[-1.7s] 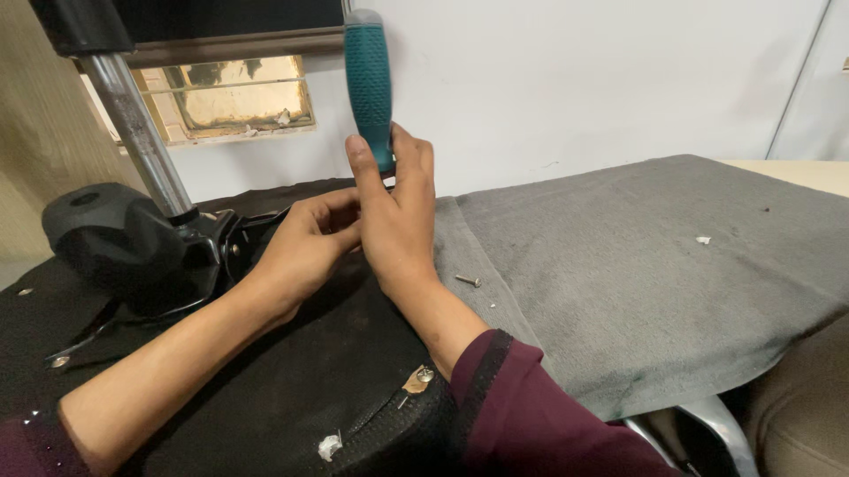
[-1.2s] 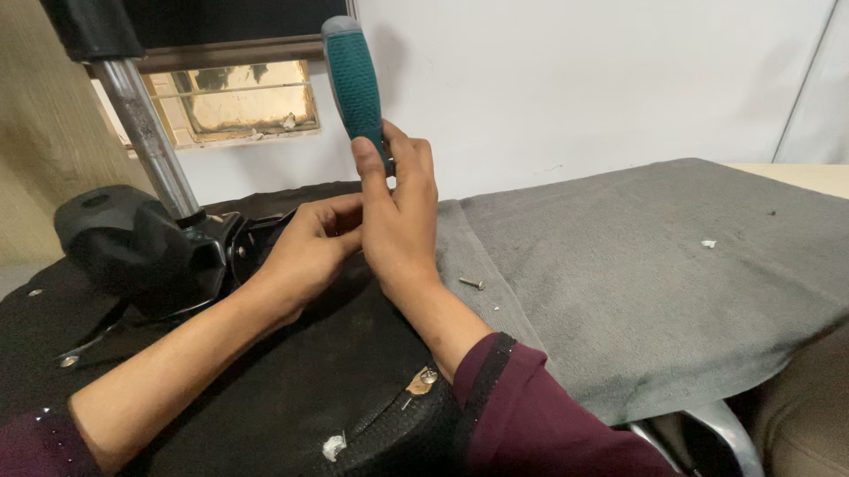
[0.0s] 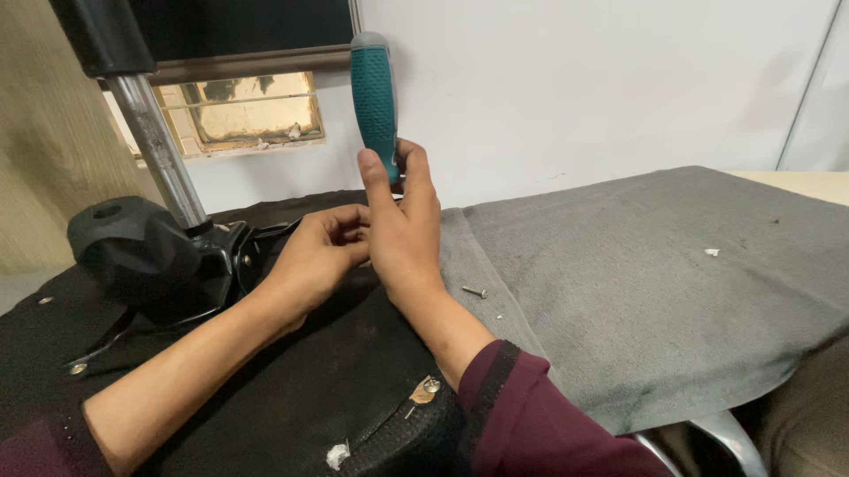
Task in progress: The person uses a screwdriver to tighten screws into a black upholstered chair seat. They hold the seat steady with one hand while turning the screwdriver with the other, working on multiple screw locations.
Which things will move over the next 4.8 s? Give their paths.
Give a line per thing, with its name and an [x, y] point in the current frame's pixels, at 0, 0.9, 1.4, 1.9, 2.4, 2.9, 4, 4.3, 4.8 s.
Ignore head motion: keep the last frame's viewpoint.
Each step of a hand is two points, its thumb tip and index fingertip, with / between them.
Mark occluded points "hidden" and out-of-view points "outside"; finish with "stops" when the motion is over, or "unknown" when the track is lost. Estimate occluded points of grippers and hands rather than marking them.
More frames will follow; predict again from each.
teal and grey screwdriver: [379, 135] [371, 137] [366, 146] [320, 168] [364, 154] [387, 149] [392, 154] [395, 153] [383, 153]
left hand: [381, 241]/[394, 230] [386, 244]/[402, 232] [394, 242]/[389, 247] [394, 241]/[379, 245] [390, 241]/[403, 241] [396, 243]/[411, 243] [406, 282]/[404, 276] [401, 281]/[404, 276] [402, 282]/[410, 270]
right hand: [368, 155]/[382, 148] [384, 143]/[374, 141] [347, 106]/[386, 73] [274, 117]/[311, 38] [342, 76]/[344, 39] [377, 27]/[361, 30] [379, 38]/[372, 36] [394, 43]/[373, 32] [354, 45]/[360, 37]

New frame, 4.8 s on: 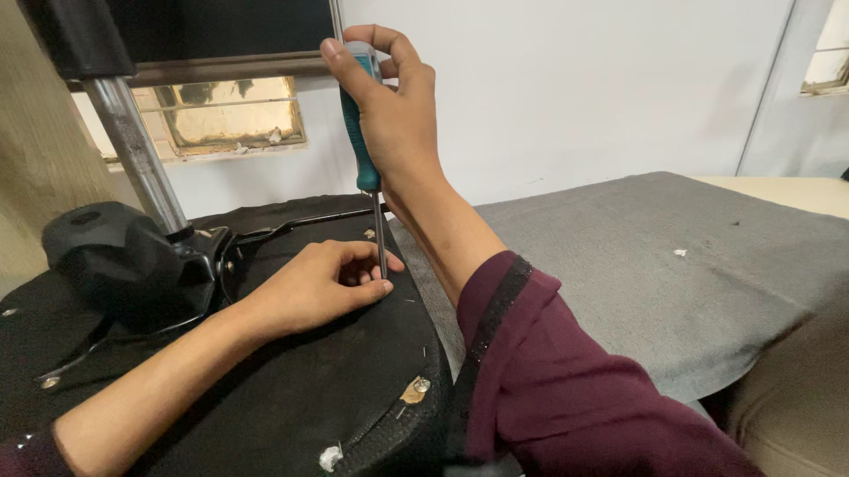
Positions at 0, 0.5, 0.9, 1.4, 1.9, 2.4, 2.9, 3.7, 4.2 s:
right hand: [337, 52]/[343, 44] [340, 43]/[327, 31] [350, 40]/[332, 27] [342, 44]/[334, 46] [333, 40]/[327, 37] [332, 38]/[327, 34] [317, 53]/[320, 43] [325, 58]/[329, 41] [343, 48]/[332, 26]

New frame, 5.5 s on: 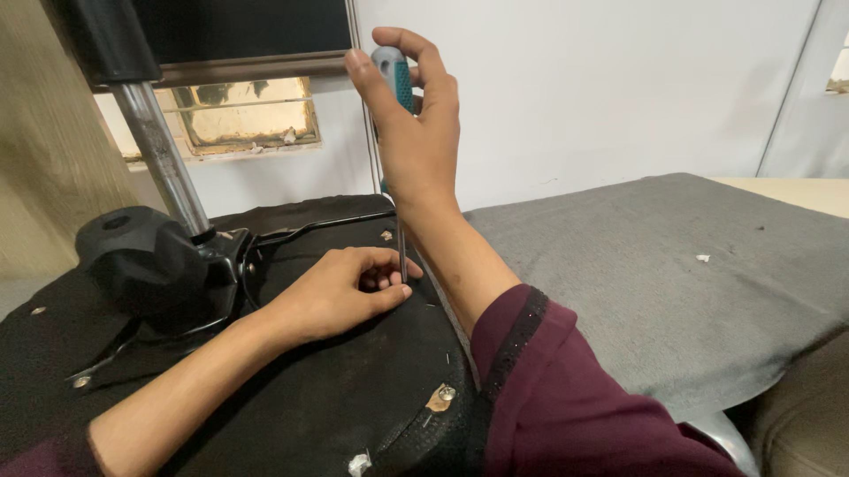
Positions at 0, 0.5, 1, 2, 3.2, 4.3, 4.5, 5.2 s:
teal and grey screwdriver: [391, 162] [400, 146] [391, 154] [390, 167] [378, 160] [370, 166] [380, 169] [379, 170]
left hand: [403, 293]/[411, 282] [404, 292]/[394, 291] [406, 294]/[414, 279] [405, 296]/[413, 283] [408, 291]/[415, 267] stops
right hand: [366, 63]/[375, 40] [406, 62]/[402, 43] [397, 69]/[382, 50] [387, 50]/[365, 45] [379, 33]/[356, 37] [353, 48]/[344, 46] [356, 52]/[355, 55] [381, 43]/[351, 46]

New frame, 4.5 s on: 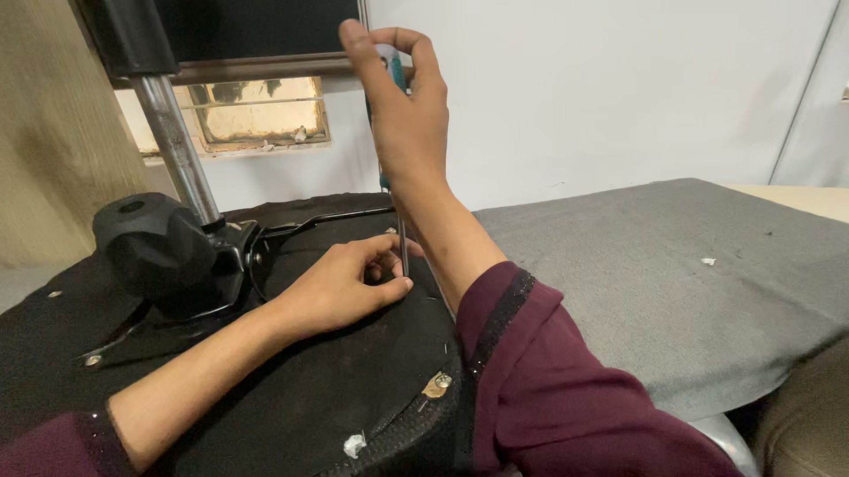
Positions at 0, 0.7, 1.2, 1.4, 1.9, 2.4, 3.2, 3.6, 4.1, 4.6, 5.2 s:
teal and grey screwdriver: [386, 159] [385, 160] [386, 157] [385, 156] [387, 156] [373, 156] [377, 159] [381, 161] [386, 153] [415, 147] [411, 147]
left hand: [404, 286]/[416, 258] [404, 288]/[417, 258] [403, 285]/[417, 256] [402, 285]/[416, 256] [403, 284]/[416, 255] [404, 283]/[410, 252] [401, 258]/[400, 267] [396, 243]/[411, 241] [394, 246]/[398, 249] [399, 262]/[413, 256] [399, 284]/[408, 265]
right hand: [364, 44]/[364, 48] [389, 36]/[360, 39] [395, 37]/[367, 40] [381, 38]/[367, 45] [365, 44]/[359, 47] [321, 56]/[330, 43] [364, 44]/[349, 43] [364, 52]/[368, 39] [358, 138]/[362, 139] [403, 123]/[393, 132] [395, 140]/[412, 121]

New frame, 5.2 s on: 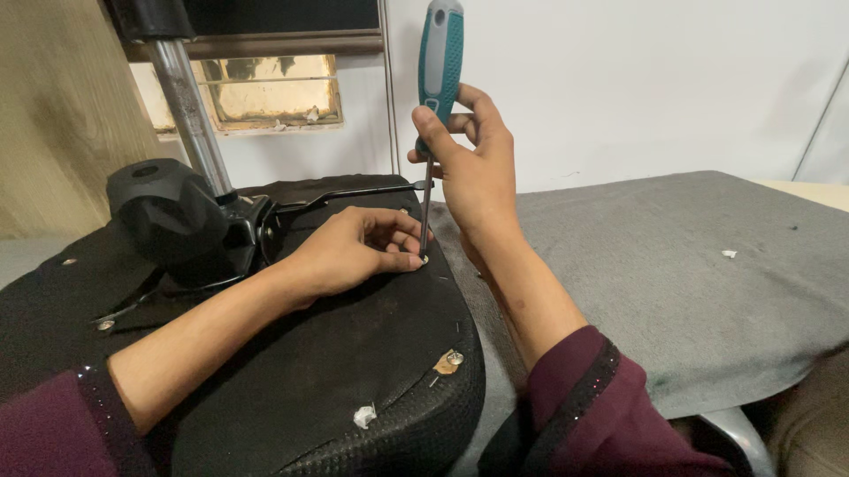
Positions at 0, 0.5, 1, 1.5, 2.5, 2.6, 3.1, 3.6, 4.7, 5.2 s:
teal and grey screwdriver: [434, 119] [438, 120] [429, 119] [423, 119] [396, 115] [396, 115] [389, 123] [415, 113] [414, 107] [412, 99]
left hand: [415, 260]/[424, 243] [415, 261]/[428, 249] [416, 261]/[426, 253] [417, 252]/[423, 241] [428, 250]/[419, 252] [428, 254]/[411, 265] [422, 259]/[405, 266] [410, 258]/[398, 261] [405, 267]/[402, 254] [404, 265]/[404, 250]
right hand: [419, 110]/[435, 94] [439, 111]/[449, 81] [429, 118]/[434, 85] [431, 124]/[429, 95] [405, 93]/[378, 99] [406, 93]/[382, 101] [391, 107]/[385, 119] [400, 89]/[411, 112] [406, 102]/[410, 122] [417, 91]/[417, 104]

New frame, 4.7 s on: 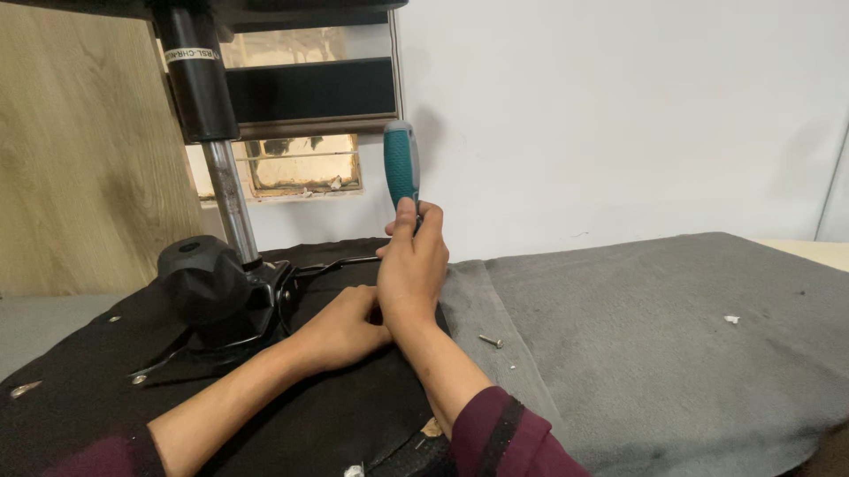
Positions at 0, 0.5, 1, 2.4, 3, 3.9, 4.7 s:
teal and grey screwdriver: [405, 199] [402, 193] [410, 193] [395, 195] [393, 193] [368, 202] [398, 196]
right hand: [397, 197]/[403, 209] [405, 190]/[408, 195] [407, 191]/[412, 197] [392, 191]/[397, 194] [391, 188]/[400, 193] [361, 198]/[390, 195] [388, 194]/[398, 197]

